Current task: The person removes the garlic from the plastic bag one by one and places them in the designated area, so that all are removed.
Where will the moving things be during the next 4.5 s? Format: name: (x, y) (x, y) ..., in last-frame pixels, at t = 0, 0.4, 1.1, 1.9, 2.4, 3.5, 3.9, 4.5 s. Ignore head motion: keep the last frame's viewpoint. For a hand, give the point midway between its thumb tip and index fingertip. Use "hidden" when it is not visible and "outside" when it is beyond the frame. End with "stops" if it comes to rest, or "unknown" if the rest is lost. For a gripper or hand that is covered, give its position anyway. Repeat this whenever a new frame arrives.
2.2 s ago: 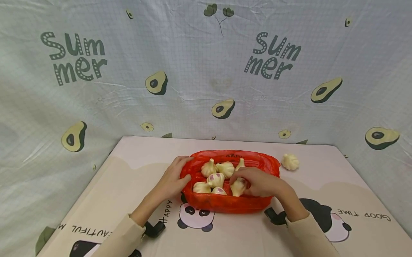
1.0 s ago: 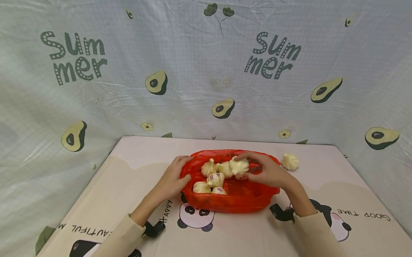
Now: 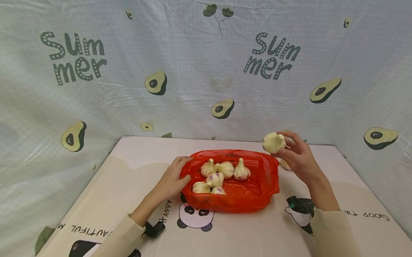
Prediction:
white garlic bulb: (274, 143) (276, 141) (283, 141) (301, 140) (313, 140) (317, 155) (310, 158) (309, 161)
right hand: (275, 142) (278, 142) (285, 141) (302, 139) (313, 140) (314, 151) (308, 155) (310, 159)

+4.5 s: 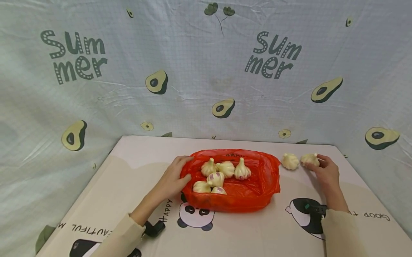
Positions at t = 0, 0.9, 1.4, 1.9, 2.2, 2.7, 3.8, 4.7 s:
right hand: (311, 159) (310, 159) (312, 157) (311, 143) (305, 136) (288, 134) (247, 150) (235, 163)

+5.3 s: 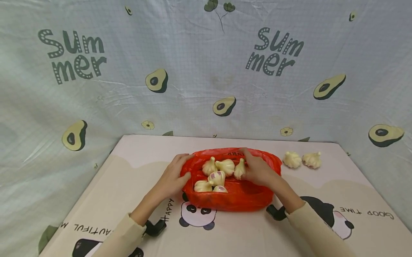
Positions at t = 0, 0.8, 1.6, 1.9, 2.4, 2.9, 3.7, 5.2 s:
white garlic bulb: (240, 170) (239, 174) (240, 169) (243, 165) (250, 158) (257, 155) (273, 150) (298, 143)
right hand: (236, 163) (234, 174) (236, 171) (238, 167) (244, 160) (251, 156) (266, 152) (292, 143)

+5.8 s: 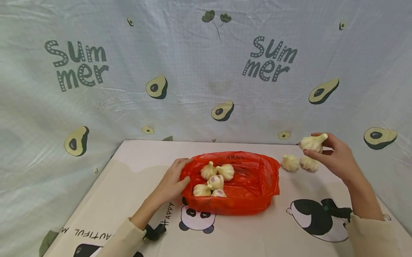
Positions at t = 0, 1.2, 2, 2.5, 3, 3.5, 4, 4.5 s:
white garlic bulb: (312, 144) (329, 145) (334, 148) (337, 154) (333, 163) (332, 165) stops
right hand: (306, 144) (322, 144) (328, 148) (333, 154) (333, 161) (332, 163) (333, 163) (336, 162)

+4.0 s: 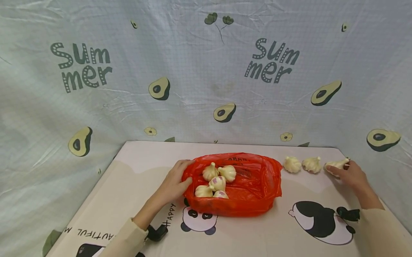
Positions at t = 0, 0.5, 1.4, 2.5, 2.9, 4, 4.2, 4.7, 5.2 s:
right hand: (336, 165) (338, 164) (343, 148) (277, 137) (250, 143) (223, 168) (221, 169) (221, 172) (222, 173)

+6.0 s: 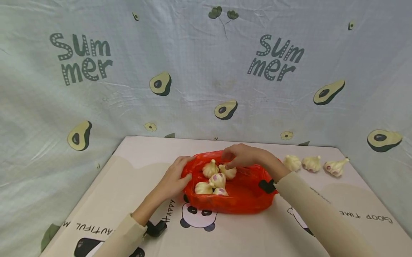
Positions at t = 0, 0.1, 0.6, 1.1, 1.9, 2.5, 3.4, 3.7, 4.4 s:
white garlic bulb: (228, 171) (228, 172) (229, 173) (230, 173) (235, 166) (240, 159) (264, 155) (274, 155) (293, 156)
right hand: (221, 165) (221, 166) (222, 172) (222, 176) (226, 169) (231, 159) (255, 156) (264, 155) (285, 154)

